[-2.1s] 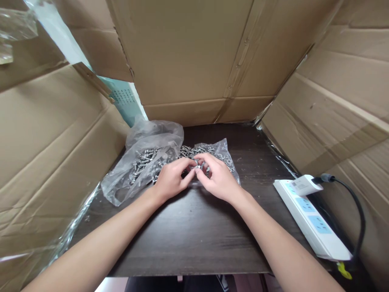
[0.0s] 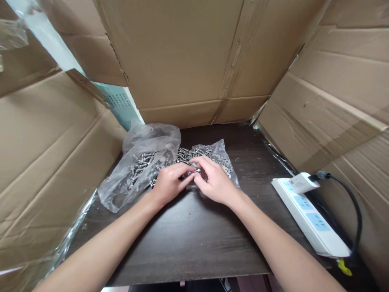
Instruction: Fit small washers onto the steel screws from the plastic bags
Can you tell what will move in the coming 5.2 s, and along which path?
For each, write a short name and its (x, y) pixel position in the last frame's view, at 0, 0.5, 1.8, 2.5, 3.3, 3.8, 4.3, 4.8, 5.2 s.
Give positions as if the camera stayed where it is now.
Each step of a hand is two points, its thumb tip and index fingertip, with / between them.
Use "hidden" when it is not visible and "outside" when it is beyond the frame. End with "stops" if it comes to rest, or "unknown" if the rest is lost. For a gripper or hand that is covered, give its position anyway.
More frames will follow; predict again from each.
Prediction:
right hand: (197, 174)/(189, 165) (195, 170)/(190, 164) (197, 174)/(191, 157) (196, 174)/(190, 160) (197, 172)/(191, 160) (195, 170)/(190, 165) (195, 172)/(189, 164) (195, 171)/(191, 165) (195, 168)/(193, 160)

